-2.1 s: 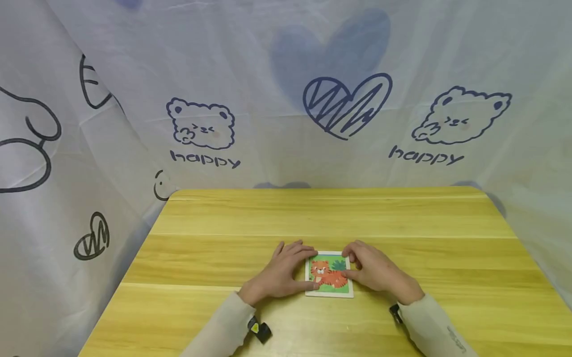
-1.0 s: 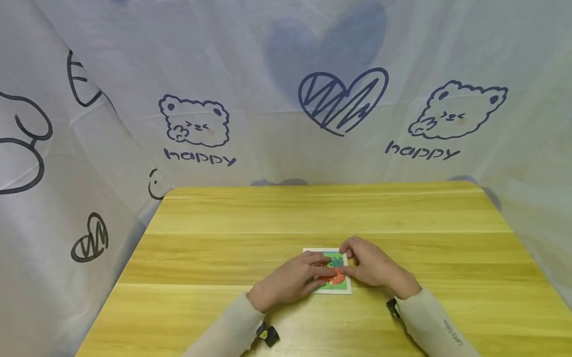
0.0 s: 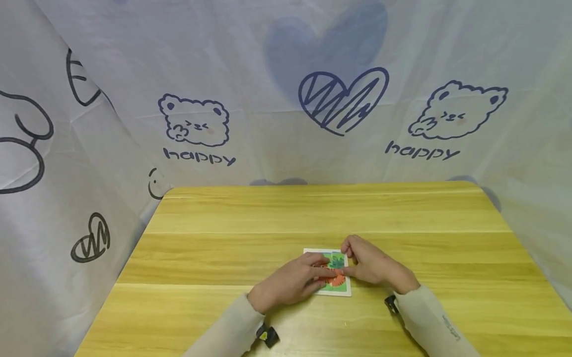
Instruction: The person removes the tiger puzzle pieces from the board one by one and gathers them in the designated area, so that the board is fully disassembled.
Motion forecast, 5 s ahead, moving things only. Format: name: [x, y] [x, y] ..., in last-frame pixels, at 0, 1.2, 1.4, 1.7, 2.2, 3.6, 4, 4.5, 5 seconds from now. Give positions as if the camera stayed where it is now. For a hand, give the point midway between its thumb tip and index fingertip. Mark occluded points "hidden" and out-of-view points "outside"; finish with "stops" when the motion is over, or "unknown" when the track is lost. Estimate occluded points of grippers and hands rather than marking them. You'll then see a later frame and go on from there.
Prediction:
green puzzle piece with teal leaves: [338, 259] [361, 255] [365, 253] [363, 253] [364, 255] hidden hidden hidden hidden
orange puzzle piece with teal tips: [341, 272] [341, 272] [341, 272] [341, 272] [341, 272] [341, 272] [339, 269] [339, 268] [351, 254]
right hand: [336, 258] [357, 248] [362, 248] [361, 247] [361, 253] [336, 266] [337, 265] [337, 263] [351, 249]

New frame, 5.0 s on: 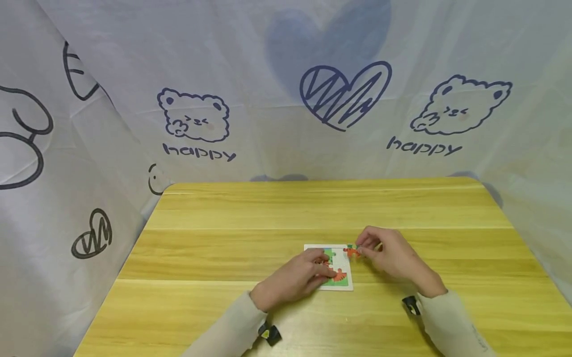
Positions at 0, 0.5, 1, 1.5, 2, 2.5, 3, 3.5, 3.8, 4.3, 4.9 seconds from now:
orange puzzle piece with teal tips: [352, 251] [375, 244] [383, 248] stops
right hand: [352, 246] [372, 238] [378, 241] [376, 242] [366, 243] [342, 260] [336, 273] [336, 273] [336, 272] [337, 272] [339, 264]

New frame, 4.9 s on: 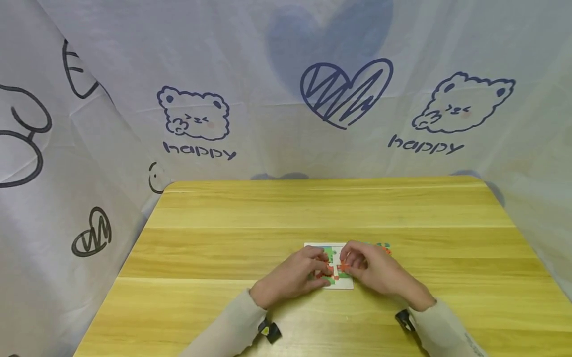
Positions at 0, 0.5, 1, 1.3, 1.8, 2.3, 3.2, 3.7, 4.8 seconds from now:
orange and green corner puzzle piece: [344, 270] [368, 256] [393, 244] [401, 246] stops
right hand: [339, 262] [362, 250] [386, 235] [392, 237] [394, 239] [392, 244] [328, 253] stops

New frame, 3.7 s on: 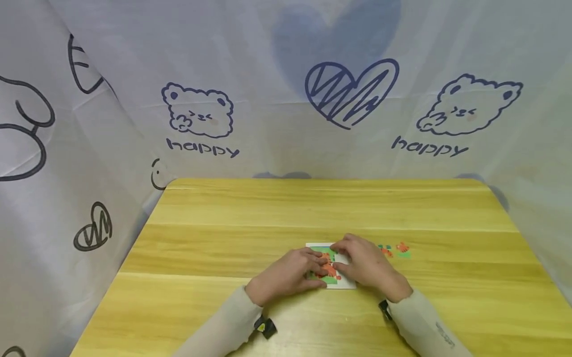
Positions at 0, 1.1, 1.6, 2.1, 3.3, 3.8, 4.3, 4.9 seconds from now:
green puzzle piece with orange tab: [328, 252] [331, 252] [329, 253] [342, 250] [407, 249] [390, 264] [373, 271] [375, 271]
right hand: [328, 253] [328, 252] [329, 251] [344, 244] [406, 244] [389, 257] [372, 265] [371, 269]

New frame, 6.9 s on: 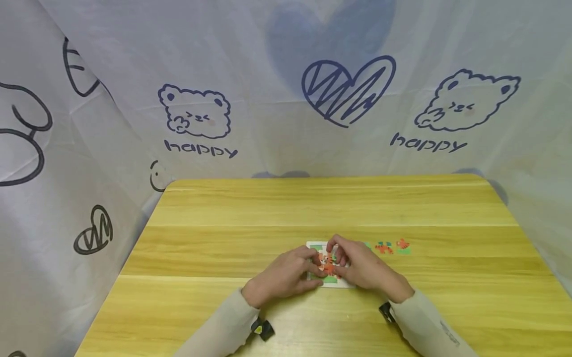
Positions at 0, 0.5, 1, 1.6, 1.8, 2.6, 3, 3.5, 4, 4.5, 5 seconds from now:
orange tiger face puzzle piece: [329, 264] [330, 263] [352, 259] [380, 258] [388, 262] [395, 267] stops
right hand: [327, 256] [328, 253] [347, 249] [375, 250] [382, 253] [390, 257] [388, 257] [373, 261] [338, 266] [326, 276] [326, 273]

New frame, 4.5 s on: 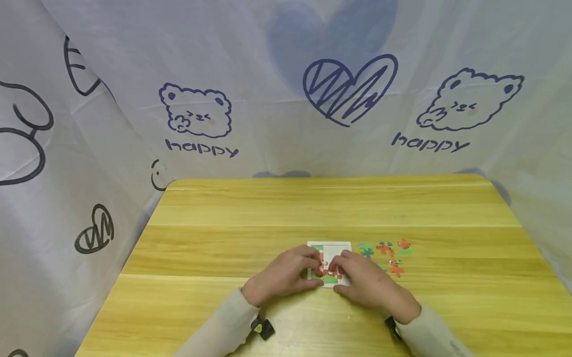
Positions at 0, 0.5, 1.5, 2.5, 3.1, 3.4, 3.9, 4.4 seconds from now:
orange and green edge puzzle piece: [330, 278] [330, 277] [330, 276] [366, 273] [406, 265] [419, 264] [415, 267] [414, 268]
right hand: [327, 276] [327, 273] [329, 273] [361, 265] [400, 256] [413, 255] [410, 257] [407, 256]

